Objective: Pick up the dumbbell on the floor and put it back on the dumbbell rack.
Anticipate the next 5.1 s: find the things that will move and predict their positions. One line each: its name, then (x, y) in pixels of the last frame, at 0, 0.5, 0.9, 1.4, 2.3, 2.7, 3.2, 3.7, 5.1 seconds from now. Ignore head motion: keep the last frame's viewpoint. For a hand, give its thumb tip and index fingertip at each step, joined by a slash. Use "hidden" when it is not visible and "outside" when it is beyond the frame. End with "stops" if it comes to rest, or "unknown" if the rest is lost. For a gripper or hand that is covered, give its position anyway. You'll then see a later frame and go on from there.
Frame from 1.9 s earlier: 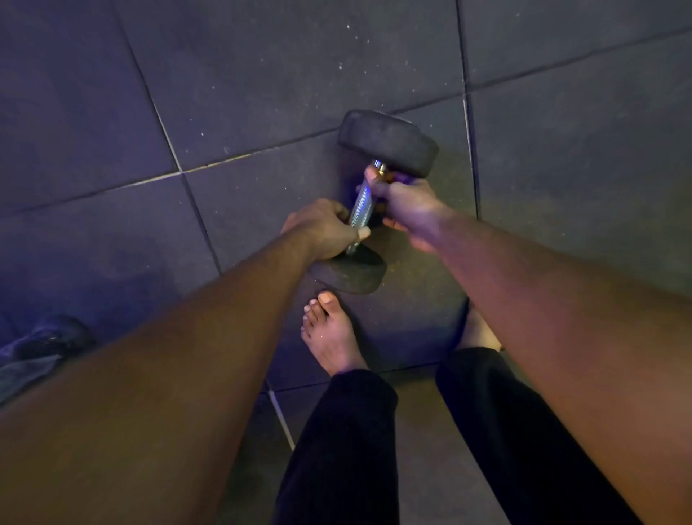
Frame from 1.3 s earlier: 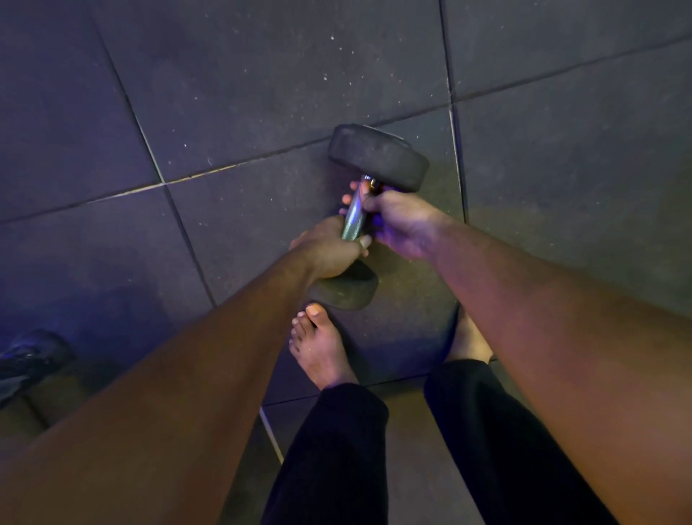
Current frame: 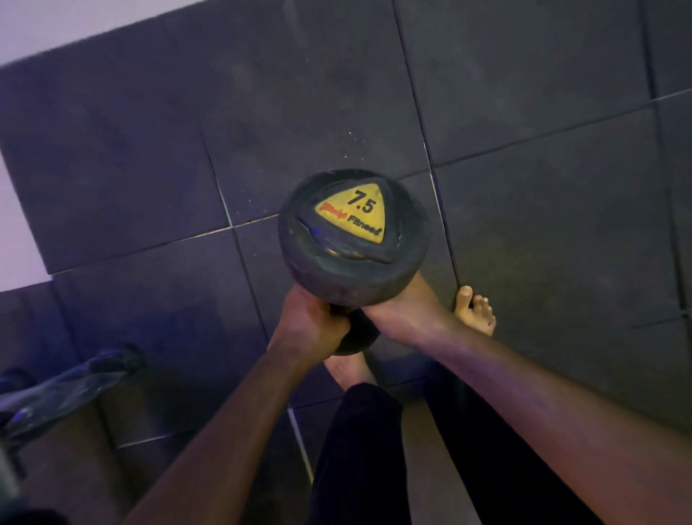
black 7.5 dumbbell: (350, 271) (233, 508) hidden hidden hidden hidden hidden hidden hidden
left hand: (343, 307)/(342, 287) (304, 435)/(298, 421) unknown
right hand: (341, 279)/(335, 258) (233, 429)/(186, 414) unknown

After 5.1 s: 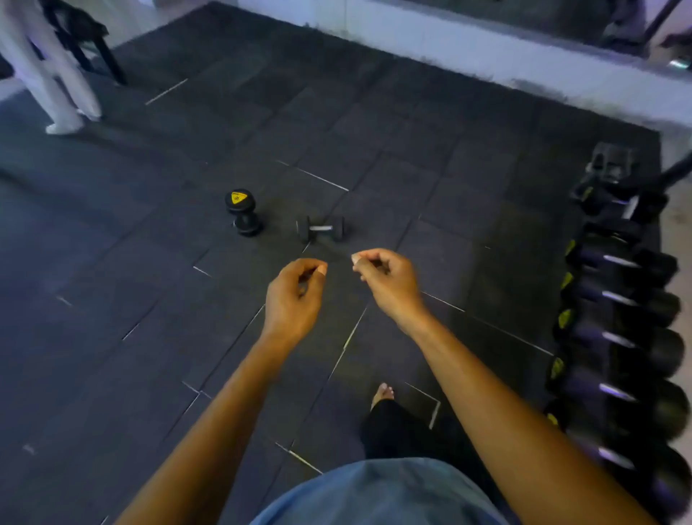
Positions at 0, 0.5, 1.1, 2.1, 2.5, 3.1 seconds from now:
left hand: (320, 269)/(325, 269) (339, 179)/(342, 180) (335, 116)/(336, 119) (328, 144)/(328, 147) (319, 193)/(320, 190) (326, 224)/(328, 229)
right hand: (357, 259)/(355, 263) (367, 173)/(365, 180) (358, 104)/(358, 108) (332, 133)/(336, 133) (328, 181)/(329, 180) (317, 230)/(319, 227)

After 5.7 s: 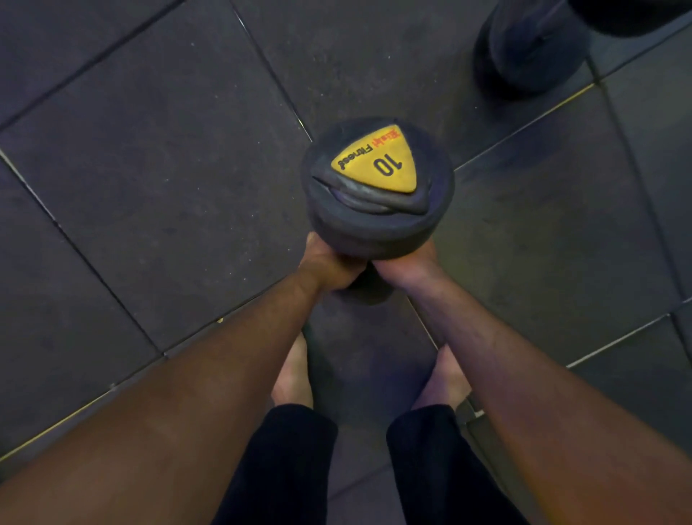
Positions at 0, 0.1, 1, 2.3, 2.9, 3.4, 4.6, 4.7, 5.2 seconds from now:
black 10 dumbbell: hidden (376, 218) (398, 245) hidden hidden hidden outside outside outside

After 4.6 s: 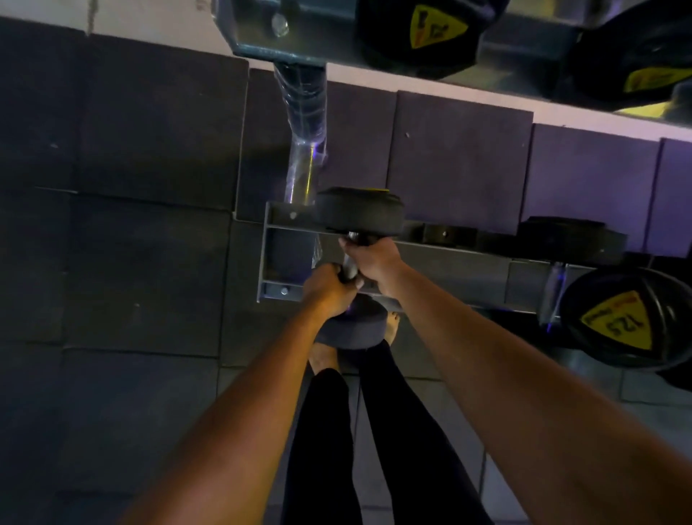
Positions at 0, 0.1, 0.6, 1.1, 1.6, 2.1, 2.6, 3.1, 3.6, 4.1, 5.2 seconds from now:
left hand: (365, 280)/(351, 287) (364, 282)/(351, 288) (351, 306)/(352, 294) outside outside outside outside outside outside outside outside
right hand: (341, 239)/(351, 250) (342, 241)/(352, 248) (366, 277)/(365, 281) outside/(492, 512) outside outside outside outside outside outside outside

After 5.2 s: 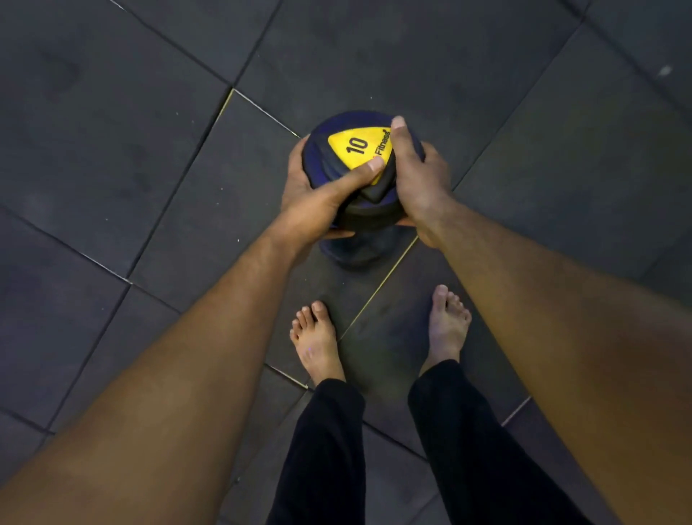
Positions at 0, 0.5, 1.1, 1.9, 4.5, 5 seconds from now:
black 10 dumbbell: (360, 195) (363, 181) (352, 174) (342, 163) hidden hidden
left hand: (380, 163)/(329, 135) (384, 86)/(352, 93) (366, 196)/(352, 178) (354, 175)/(340, 164) unknown
right hand: (394, 119)/(386, 147) (408, 71)/(398, 118) (363, 64)/(368, 97) (317, 146)/(319, 147) unknown

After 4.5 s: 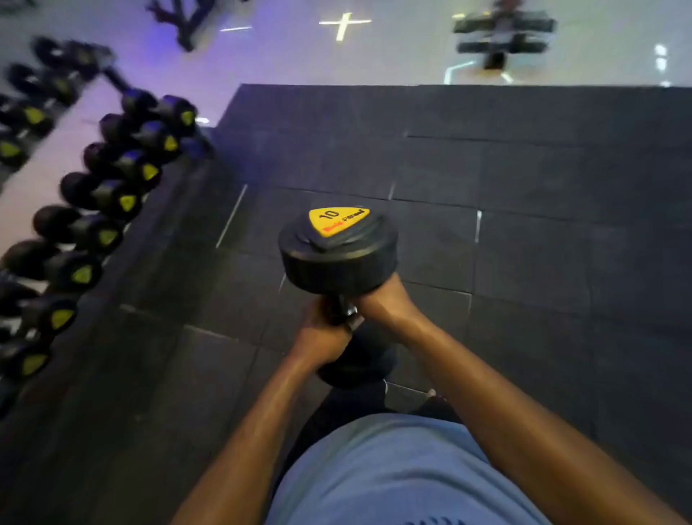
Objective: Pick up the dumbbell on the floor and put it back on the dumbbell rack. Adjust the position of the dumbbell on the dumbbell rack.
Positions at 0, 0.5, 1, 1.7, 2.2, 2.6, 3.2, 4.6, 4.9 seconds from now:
black 10 dumbbell: (343, 298) (52, 499) outside outside outside outside outside stops
left hand: (355, 314)/(346, 302) (87, 497)/(84, 481) outside outside outside outside outside outside outside
right hand: (335, 283)/(344, 271) (6, 500)/(30, 481) outside outside outside outside outside outside outside

